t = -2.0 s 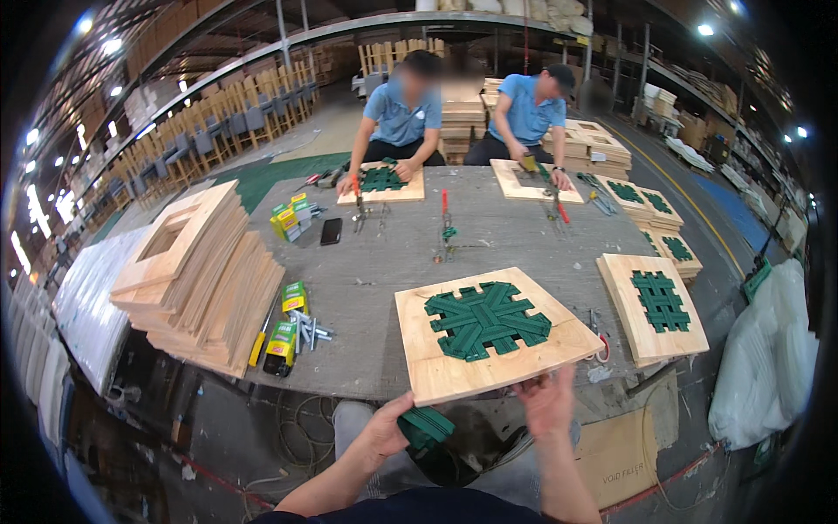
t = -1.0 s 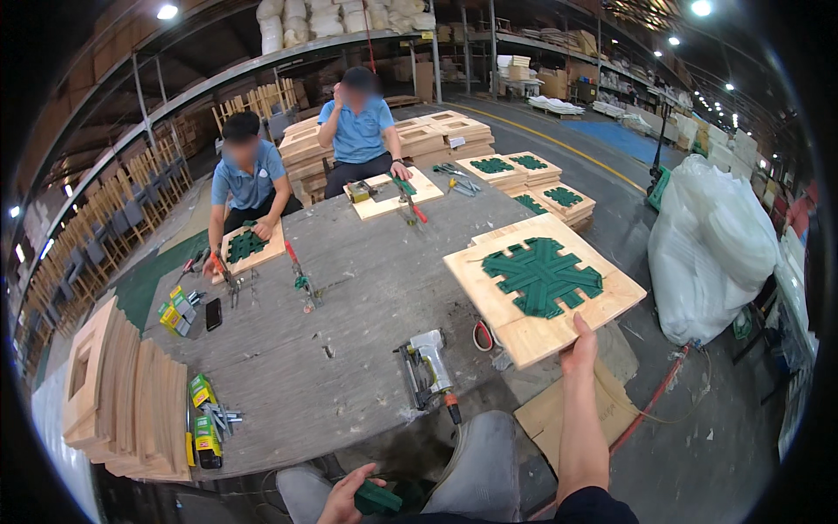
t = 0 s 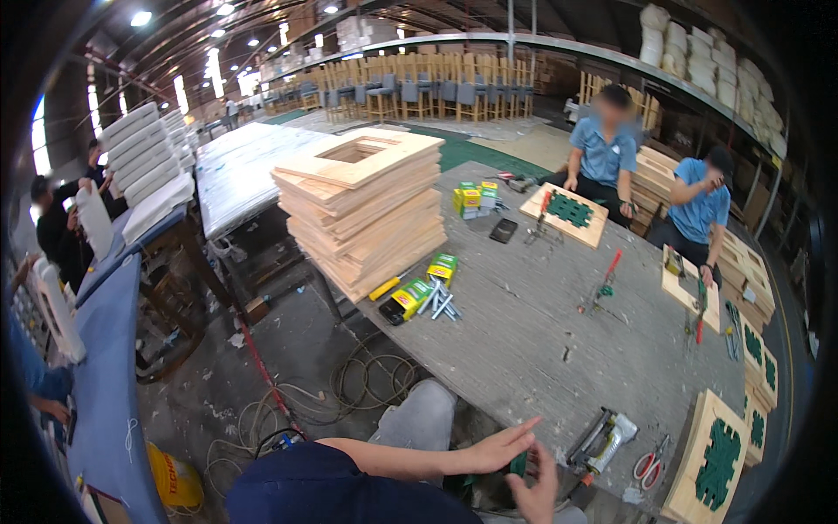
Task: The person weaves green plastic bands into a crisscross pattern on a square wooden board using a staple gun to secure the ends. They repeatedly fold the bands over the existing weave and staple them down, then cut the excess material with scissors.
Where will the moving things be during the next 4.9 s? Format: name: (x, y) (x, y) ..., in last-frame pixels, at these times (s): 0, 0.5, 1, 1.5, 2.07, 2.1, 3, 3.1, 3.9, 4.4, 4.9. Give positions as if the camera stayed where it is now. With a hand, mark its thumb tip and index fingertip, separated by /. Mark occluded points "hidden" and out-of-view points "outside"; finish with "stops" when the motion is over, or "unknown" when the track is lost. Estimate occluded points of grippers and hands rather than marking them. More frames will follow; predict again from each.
plain square wooden frame: (356, 152) (356, 152) (369, 152) (380, 179) (354, 112) (356, 111) (398, 180) (389, 197) (386, 216) (386, 219) (392, 224)
green webbing band: (516, 465) (510, 422) (502, 424) (500, 423) (501, 427) (505, 427) (518, 428) (507, 433) (478, 447) (442, 341) (427, 310)
left hand: (530, 437)/(537, 418) (461, 284)/(461, 247) (399, 185)/(385, 162) (354, 234)/(371, 201) (315, 62)/(311, 43) (315, 61)/(311, 42) (369, 231)/(383, 207) (367, 270)/(386, 231) (363, 312)/(382, 279) (361, 313)/(378, 283) (302, 294)/(282, 268)
right hand: (514, 473)/(536, 447) (521, 420)/(521, 406) (520, 422)/(524, 407) (514, 421)/(520, 404) (516, 425)/(520, 413) (517, 425)/(521, 412) (527, 427)/(527, 405) (515, 431)/(511, 412) (484, 445)/(476, 428) (435, 317)/(428, 310) (414, 287)/(417, 292)

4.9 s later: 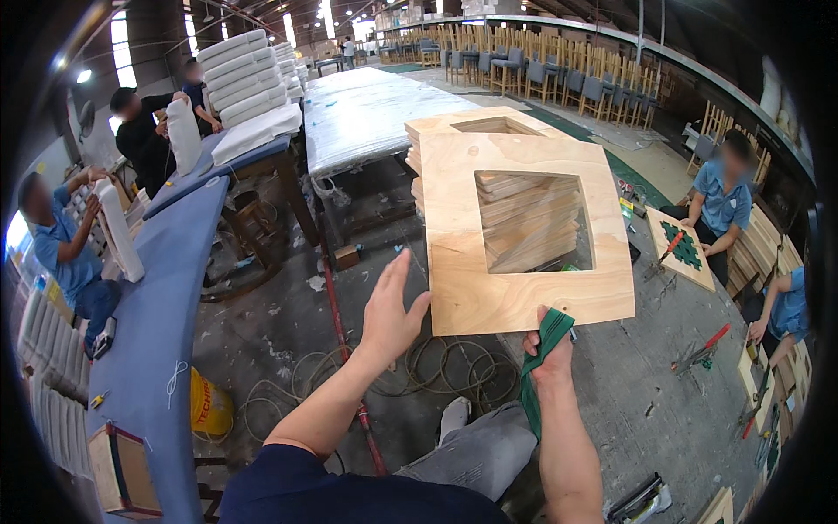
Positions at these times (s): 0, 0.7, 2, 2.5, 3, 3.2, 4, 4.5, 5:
plain square wooden frame: (530, 225) (560, 263) (629, 429) (608, 424) (601, 418) (600, 420) (592, 420) (597, 422) (615, 439)
green webbing band: (550, 335) (567, 388) (559, 515) outside outside outside outside outside outside
pneumatic staple gun: (642, 502) (642, 502) (642, 502) (642, 502) (653, 509) stops
left hand: (425, 288)/(408, 251) (467, 283)/(477, 277) (569, 452)/(598, 459) (533, 448)/(572, 446) (529, 427)/(550, 390) (523, 435)/(547, 407) (515, 488)/(546, 480) (517, 408)/(518, 390) (527, 454)/(540, 403)
right hand: (544, 307)/(544, 311) (563, 365)/(562, 366) (570, 503)/(569, 490) outside (647, 518)/outside (656, 523)/outside (568, 519)/(560, 519) (578, 522)/(570, 523) outside

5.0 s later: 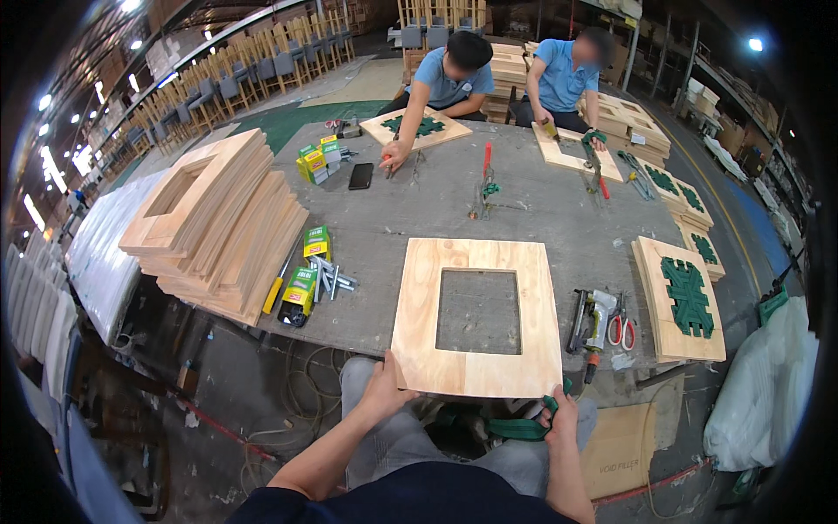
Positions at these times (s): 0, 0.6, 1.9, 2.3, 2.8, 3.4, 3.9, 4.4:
green webbing band: (534, 419) (544, 416) (437, 343) (434, 345) (434, 349) (433, 350) (432, 346) (421, 355)
red-handled toggle clamp: (484, 182) (484, 182) (484, 182) (484, 182) (488, 211) (492, 216) (483, 201) (483, 201)
left hand: (418, 393)/(385, 350) (424, 387)/(394, 344) (426, 328)/(436, 305) (423, 337)/(433, 309) (419, 346)/(432, 315) (418, 344)/(433, 312) (419, 334)/(431, 308) (408, 344)/(420, 327)
right hand: (559, 384)/(554, 390) (562, 386)/(560, 390) (510, 215)/(510, 199) (474, 140)/(481, 130) (464, 162)/(479, 161) (467, 169)/(479, 168) (551, 290)/(544, 292) (526, 382)/(520, 376)

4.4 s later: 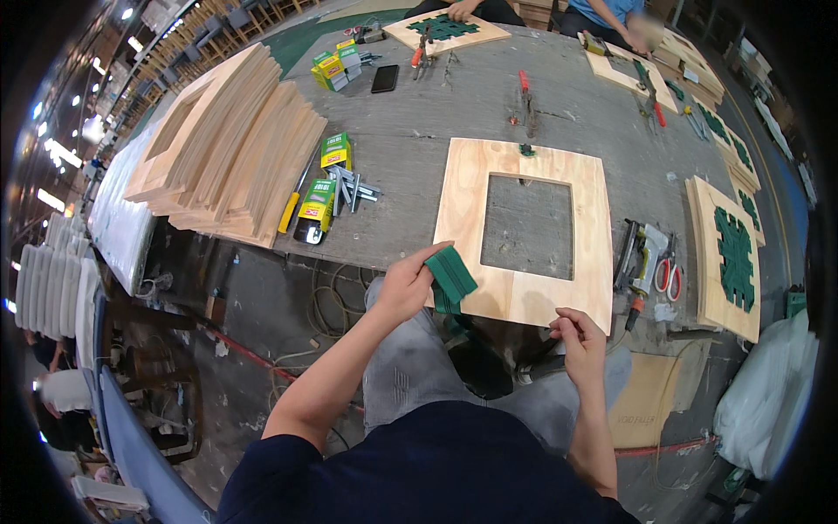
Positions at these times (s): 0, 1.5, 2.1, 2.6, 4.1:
green webbing band: (449, 278) (497, 335) (504, 344) (520, 300) (512, 310)
left hand: (434, 265)/(449, 244) (493, 314)/(498, 321) (506, 324)/(506, 334) (497, 321)/(511, 274) (514, 295)/(515, 286)
right hand: (563, 320)/(558, 311) (512, 328)/(515, 321) (523, 343)/(526, 335) (536, 276)/(538, 270) (529, 297)/(532, 288)

